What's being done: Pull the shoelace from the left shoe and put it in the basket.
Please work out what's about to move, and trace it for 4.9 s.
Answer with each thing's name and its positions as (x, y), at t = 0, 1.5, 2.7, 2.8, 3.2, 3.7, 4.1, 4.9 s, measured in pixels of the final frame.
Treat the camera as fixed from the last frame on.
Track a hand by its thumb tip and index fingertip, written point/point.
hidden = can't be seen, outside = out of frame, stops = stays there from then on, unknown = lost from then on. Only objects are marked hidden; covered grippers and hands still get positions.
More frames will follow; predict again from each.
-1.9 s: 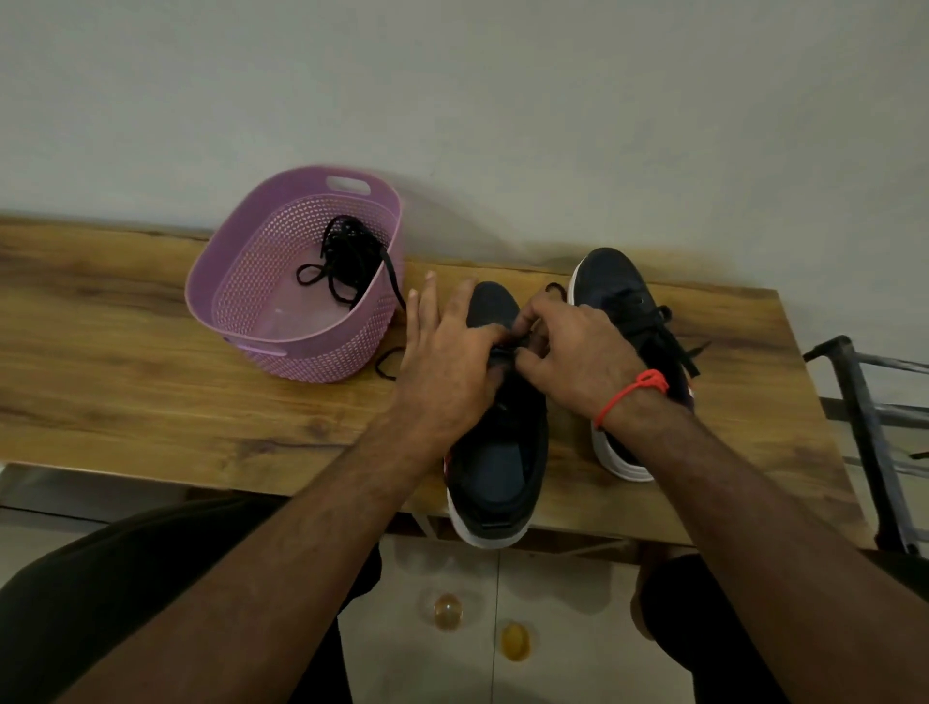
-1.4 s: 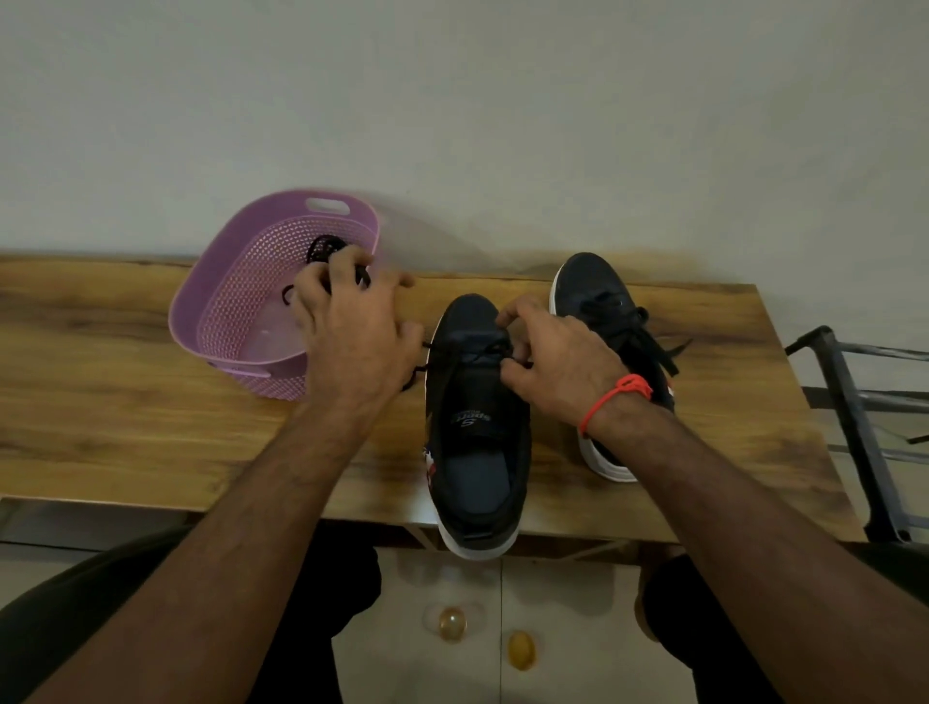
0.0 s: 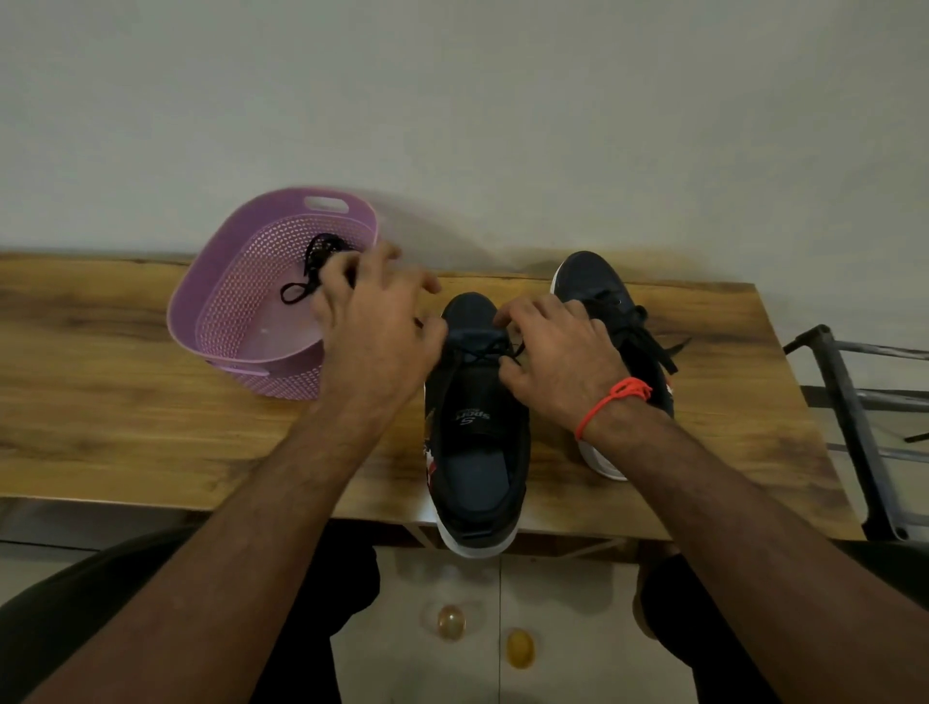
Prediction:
black shoelace: (472, 350) (482, 332) (512, 314) (522, 306) (460, 341) (499, 342) (504, 338) (483, 286)
left hand: (432, 314)/(431, 288) (434, 347)/(420, 287) (435, 347)/(427, 291) (435, 348)/(430, 292) (441, 349)/(433, 300) (447, 352)/(460, 311) (496, 357)/(496, 331) (474, 266)/(468, 262)
right hand: (498, 357)/(499, 316) (514, 311)/(527, 317) (557, 270)/(559, 281) (586, 253)/(587, 261) (454, 361)/(459, 351) (494, 309)/(535, 253) (492, 358)/(499, 287) (512, 363)/(518, 294)

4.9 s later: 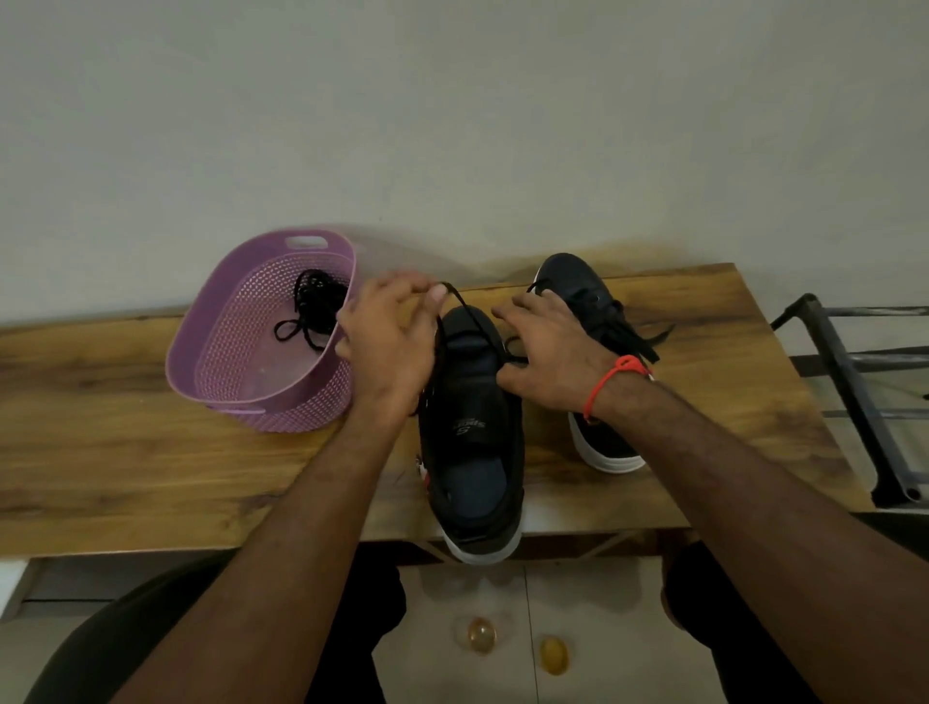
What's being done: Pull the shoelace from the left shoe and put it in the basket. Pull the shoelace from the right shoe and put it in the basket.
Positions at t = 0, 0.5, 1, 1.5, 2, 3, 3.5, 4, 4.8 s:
black sneaker with white sole: (472, 433) (471, 434) (470, 436) (470, 436) (470, 436) (470, 436) (470, 436) (477, 441) (435, 440)
black sneaker with white sole: (594, 363) (594, 363) (594, 363) (594, 363) (594, 363) (594, 363) (594, 363) (597, 364) (554, 406)
black shoelace: (457, 300) (474, 284) (501, 220) hidden (407, 267) (378, 325) (346, 433) (374, 449) (374, 449)
black shoelace: (615, 324) (615, 324) (615, 324) (615, 324) (615, 324) (615, 324) (615, 324) (585, 319) (554, 364)
left hand: (445, 284)/(440, 280) (470, 258)/(477, 242) (481, 306)/(501, 334) (446, 192)/(478, 232) (358, 245)/(383, 280) (417, 295)/(417, 311) (381, 386)/(357, 368) (542, 397)/(489, 341) (499, 418)/(457, 354)
right hand: (496, 370)/(495, 303) (452, 355)/(458, 332) (545, 202)/(519, 210) (433, 357)/(445, 243) (488, 220)/(479, 268) (475, 311)/(472, 327) (479, 316)/(473, 326) (605, 320)/(594, 238) (591, 442)/(571, 388)

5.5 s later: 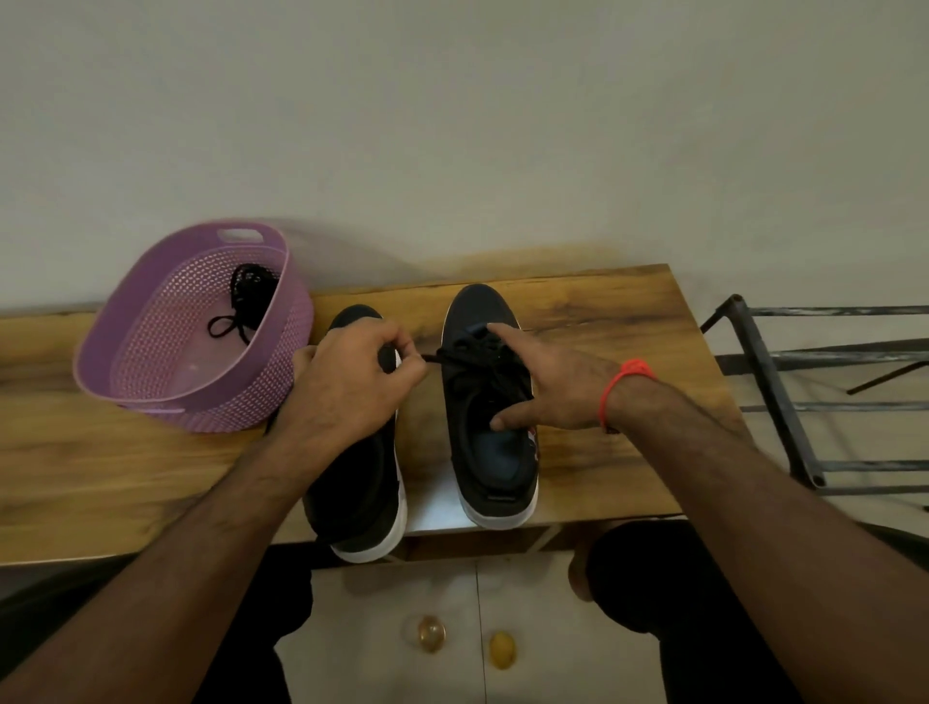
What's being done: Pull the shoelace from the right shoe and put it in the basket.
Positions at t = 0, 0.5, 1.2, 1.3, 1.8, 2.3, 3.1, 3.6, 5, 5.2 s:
black shoelace: (476, 360) (460, 361) (475, 370) (477, 370) (493, 364) (519, 373) (479, 364) (477, 367) stops
left hand: (420, 347)/(415, 359) (320, 282)/(313, 282) (492, 405)/(453, 326) (495, 417)/(462, 331) (488, 425)/(452, 336) (490, 423)/(453, 337) (474, 361)/(483, 351) (475, 369)/(471, 372) (463, 361)/(465, 367) (473, 364)/(475, 353)
right hand: (491, 425)/(490, 319) (490, 431)/(489, 338) (508, 375)/(493, 360) (505, 377)/(496, 366) (563, 309)/(557, 315) (594, 289)/(603, 283) (488, 376)/(494, 374) (479, 388)/(487, 385) (489, 377)/(498, 374) (478, 375)/(493, 361)

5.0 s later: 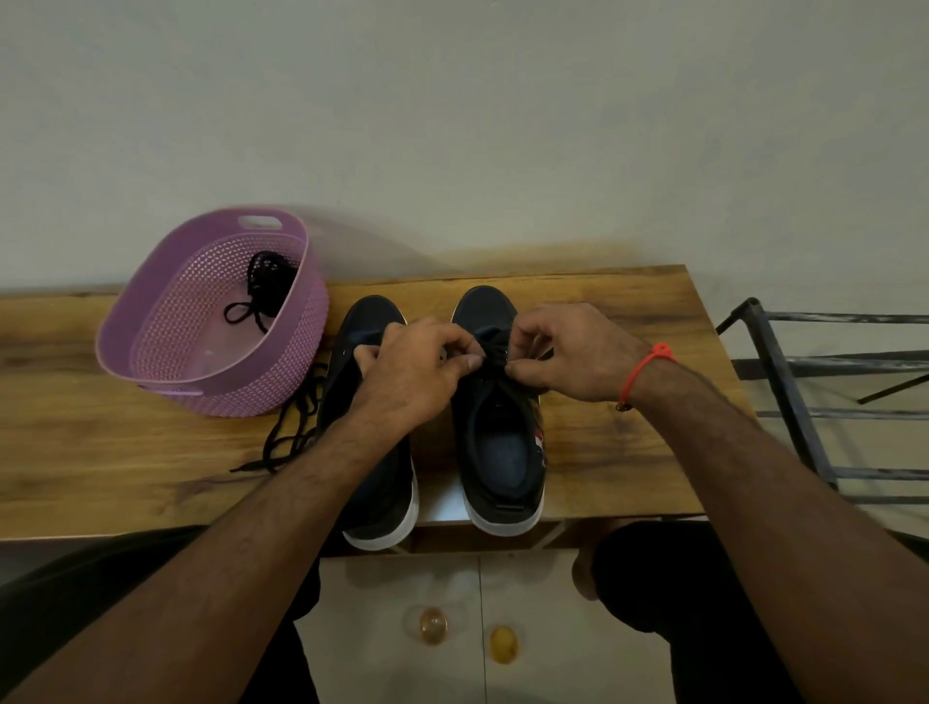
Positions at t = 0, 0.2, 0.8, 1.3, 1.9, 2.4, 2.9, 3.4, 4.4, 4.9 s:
black shoelace: (495, 360) (490, 355) (502, 350) (510, 323) (505, 302) (506, 346) (505, 359) (507, 364) (492, 367) (490, 363)
left hand: (480, 352)/(482, 357) (490, 354)/(493, 344) (499, 347)/(495, 346) (457, 285)/(476, 327) (347, 233)/(398, 250) (421, 266)/(398, 247) (477, 335)/(476, 313) (503, 370)/(506, 358) (492, 366)/(488, 360) (489, 361)/(483, 363)
right hand: (506, 368)/(516, 364) (496, 365)/(511, 352) (500, 347)/(506, 362) (537, 250)/(556, 294) (645, 219)/(624, 246) (599, 258)/(634, 232) (524, 337)/(525, 338) (510, 368)/(508, 364) (493, 375)/(497, 366) (492, 370)/(498, 365)

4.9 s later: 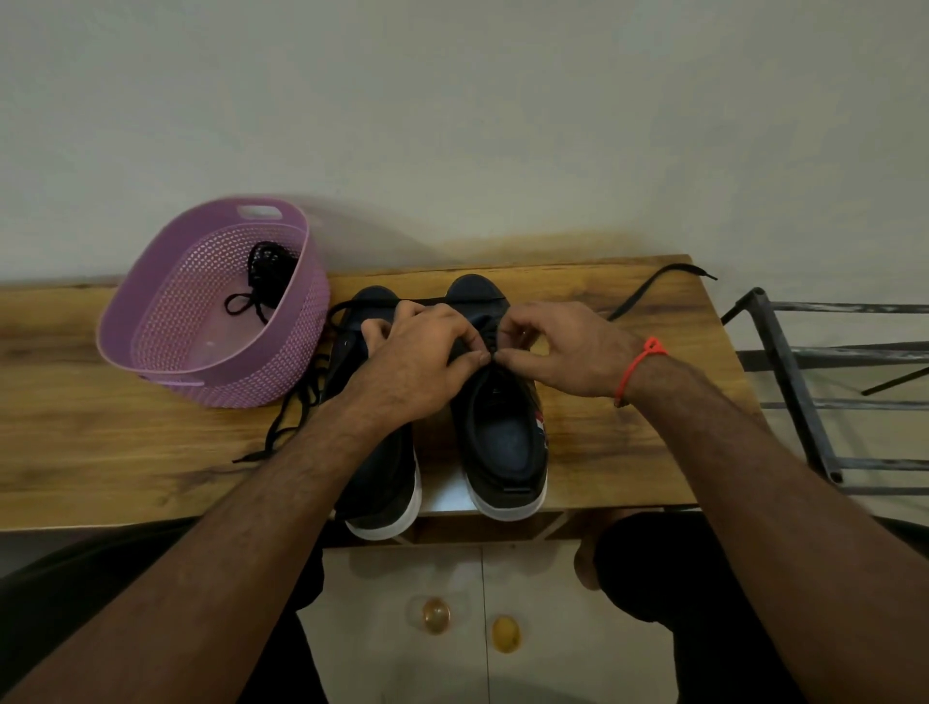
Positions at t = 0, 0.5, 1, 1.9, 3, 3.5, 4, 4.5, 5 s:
black shoelace: (492, 353) (493, 353) (501, 347) (500, 320) (501, 354) (493, 350) (496, 359) (514, 362) (514, 361)
left hand: (491, 350)/(485, 352) (486, 352)/(480, 350) (507, 347)/(503, 356) (434, 242)/(462, 296) (505, 362)/(495, 348) (495, 385)/(475, 315) (475, 394)/(477, 341) (517, 381)/(513, 367) (514, 372)/(509, 353)
right hand: (494, 359)/(501, 354) (503, 361)/(511, 358) (502, 339)/(508, 345) (538, 243)/(550, 291) (495, 363)/(493, 349) (506, 374)/(522, 364) (529, 373)/(543, 377) (519, 376)/(532, 377) (517, 371)/(530, 368)

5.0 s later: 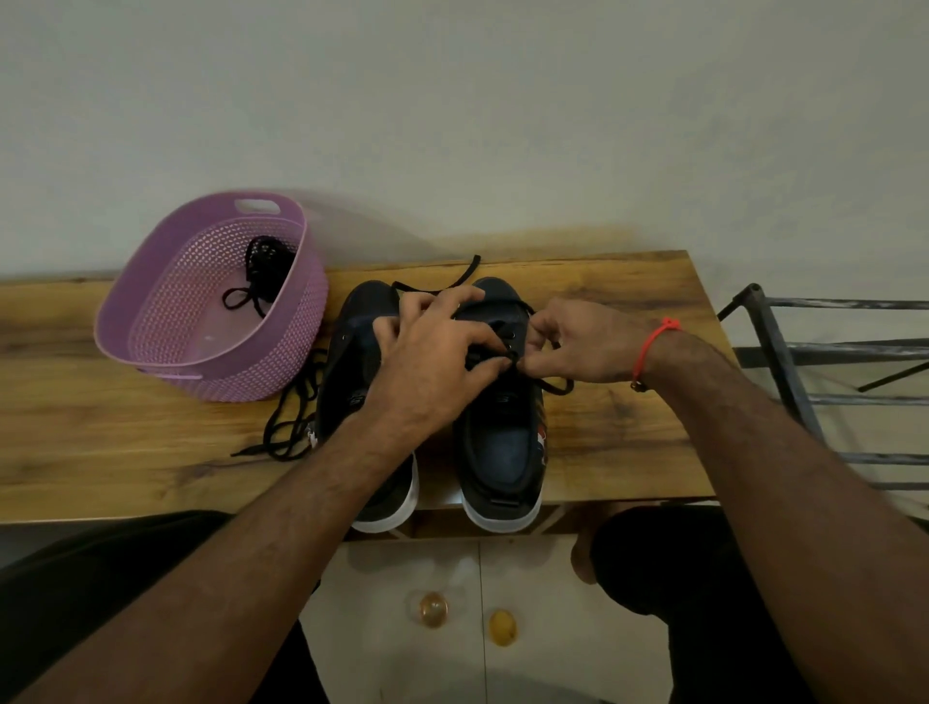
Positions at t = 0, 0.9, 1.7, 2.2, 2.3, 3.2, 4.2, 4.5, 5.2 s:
black shoelace: (512, 354) (470, 332) (508, 347) (510, 346) (501, 342) (495, 345) (475, 338) (485, 329) (477, 338)
left hand: (512, 365)/(507, 347) (417, 285)/(415, 275) (510, 372)/(500, 355) (512, 370)/(503, 357) (494, 337)/(484, 331) (493, 363)/(465, 279) (480, 356)/(462, 308) stops
right hand: (515, 364)/(528, 361) (517, 363)/(524, 361) (517, 362)/(525, 359) (517, 361)/(523, 358) (517, 363)/(525, 359) (517, 367)/(503, 338) (483, 365)/(492, 357) (497, 337)/(503, 320) (483, 354)/(487, 349)

